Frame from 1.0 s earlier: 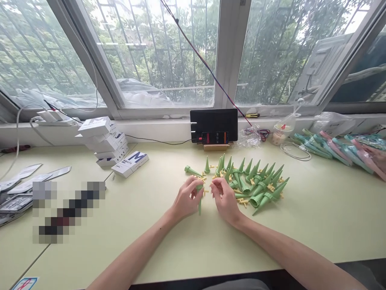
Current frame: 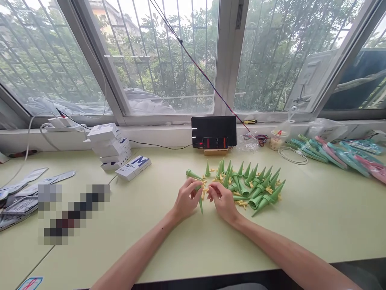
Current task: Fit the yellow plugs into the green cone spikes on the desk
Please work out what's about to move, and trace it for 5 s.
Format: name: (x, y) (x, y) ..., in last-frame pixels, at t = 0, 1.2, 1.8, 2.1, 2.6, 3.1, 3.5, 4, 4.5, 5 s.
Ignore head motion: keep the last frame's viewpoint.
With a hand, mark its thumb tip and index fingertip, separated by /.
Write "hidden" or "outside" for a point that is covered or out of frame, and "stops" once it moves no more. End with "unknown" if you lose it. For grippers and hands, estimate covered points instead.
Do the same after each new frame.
right hand: (209, 188)/(208, 190) (210, 188)/(207, 190) (210, 188)/(207, 190) (211, 188)/(207, 190) (208, 191)/(206, 191) (207, 192)/(206, 194) (206, 192)/(204, 196) (207, 192)/(204, 192) (207, 192)/(206, 198) (207, 191)/(209, 200)

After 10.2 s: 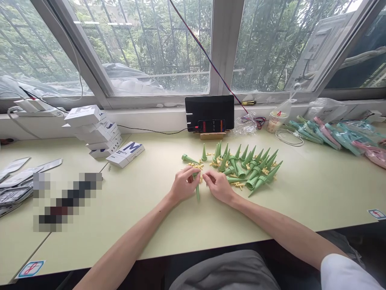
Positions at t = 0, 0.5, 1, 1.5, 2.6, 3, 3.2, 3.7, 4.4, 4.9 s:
left hand: (199, 174)/(202, 174) (201, 178)/(205, 172) (202, 181)/(206, 175) stops
right hand: (203, 175)/(205, 182) (204, 175)/(203, 177) (205, 174)/(205, 180) (206, 172)/(211, 183) (204, 175)/(204, 179) (205, 174)/(207, 181) (205, 174)/(209, 182) (205, 173)/(213, 183) stops

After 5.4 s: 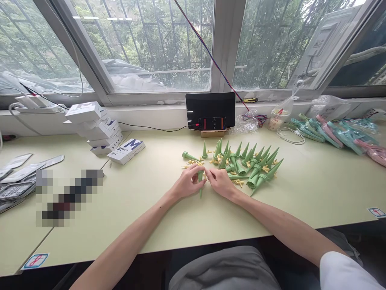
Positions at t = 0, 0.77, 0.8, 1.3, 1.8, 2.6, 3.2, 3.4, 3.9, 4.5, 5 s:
green cone spike: (200, 181) (200, 180) (200, 180) (199, 176) (182, 159) (197, 147) (199, 154) stops
left hand: (203, 180)/(207, 173) (200, 172)/(208, 167) (201, 173)/(208, 167) (204, 174)/(208, 170) (188, 160)/(189, 157) (200, 151)/(198, 153) (188, 153)/(190, 145) (179, 159)/(189, 153) (182, 163)/(186, 160) (187, 162)/(187, 158) (190, 164)/(187, 161)
right hand: (206, 170)/(214, 180) (207, 166)/(210, 179) (208, 165)/(211, 179) (208, 163)/(211, 180) (201, 175)/(203, 188) (199, 176)/(205, 189) (199, 177)/(206, 188) (199, 177)/(205, 188) (199, 178)/(206, 189) (198, 184)/(194, 181) (199, 183)/(197, 185)

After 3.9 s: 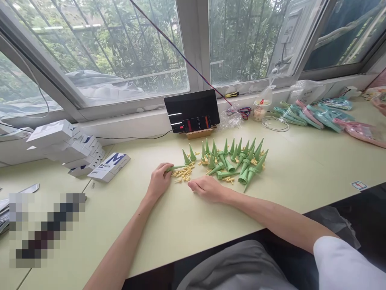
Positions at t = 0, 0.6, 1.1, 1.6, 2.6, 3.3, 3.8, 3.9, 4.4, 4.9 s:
green cone spike: (175, 168) (169, 166) (169, 168) (170, 170) (176, 178) (175, 178) (176, 182) (177, 181) (178, 177) (182, 180)
left hand: (171, 171)/(175, 167) (174, 170)/(174, 166) (177, 172)/(174, 170) (175, 174)/(176, 169) (181, 178)/(182, 181) (185, 175)/(184, 180) (191, 180)/(188, 186) (191, 179)/(188, 185) (182, 172)/(187, 177) (187, 174)/(188, 180)
right hand: (189, 184)/(198, 194) (189, 191)/(185, 188) (190, 189)/(189, 191) (196, 181)/(192, 175) (192, 189)/(187, 188) (193, 186)/(187, 182) (192, 178)/(190, 178) (192, 178)/(192, 181) (192, 180)/(192, 182) (191, 183)/(191, 187)

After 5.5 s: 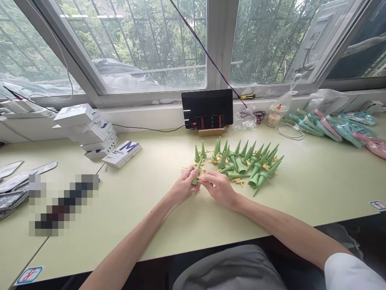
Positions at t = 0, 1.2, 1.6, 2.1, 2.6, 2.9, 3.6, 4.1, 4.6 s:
small yellow plug: (199, 180) (202, 170) (201, 171) (202, 174) (203, 173) (203, 172) (202, 179) stops
left hand: (199, 169)/(197, 177) (199, 169)/(206, 169) (198, 169)/(199, 168) (201, 171)/(200, 173) (202, 171)/(205, 171) (201, 171)/(206, 167) (207, 182)/(206, 169) (202, 183)/(205, 169) (202, 183)/(206, 169)
right hand: (202, 179)/(201, 186) (202, 174)/(204, 168) (201, 175)/(203, 177) (200, 177)/(205, 184) (199, 178)/(203, 184) (201, 174)/(205, 183) (206, 169)/(206, 182) (202, 173)/(204, 182) (201, 173)/(202, 182)

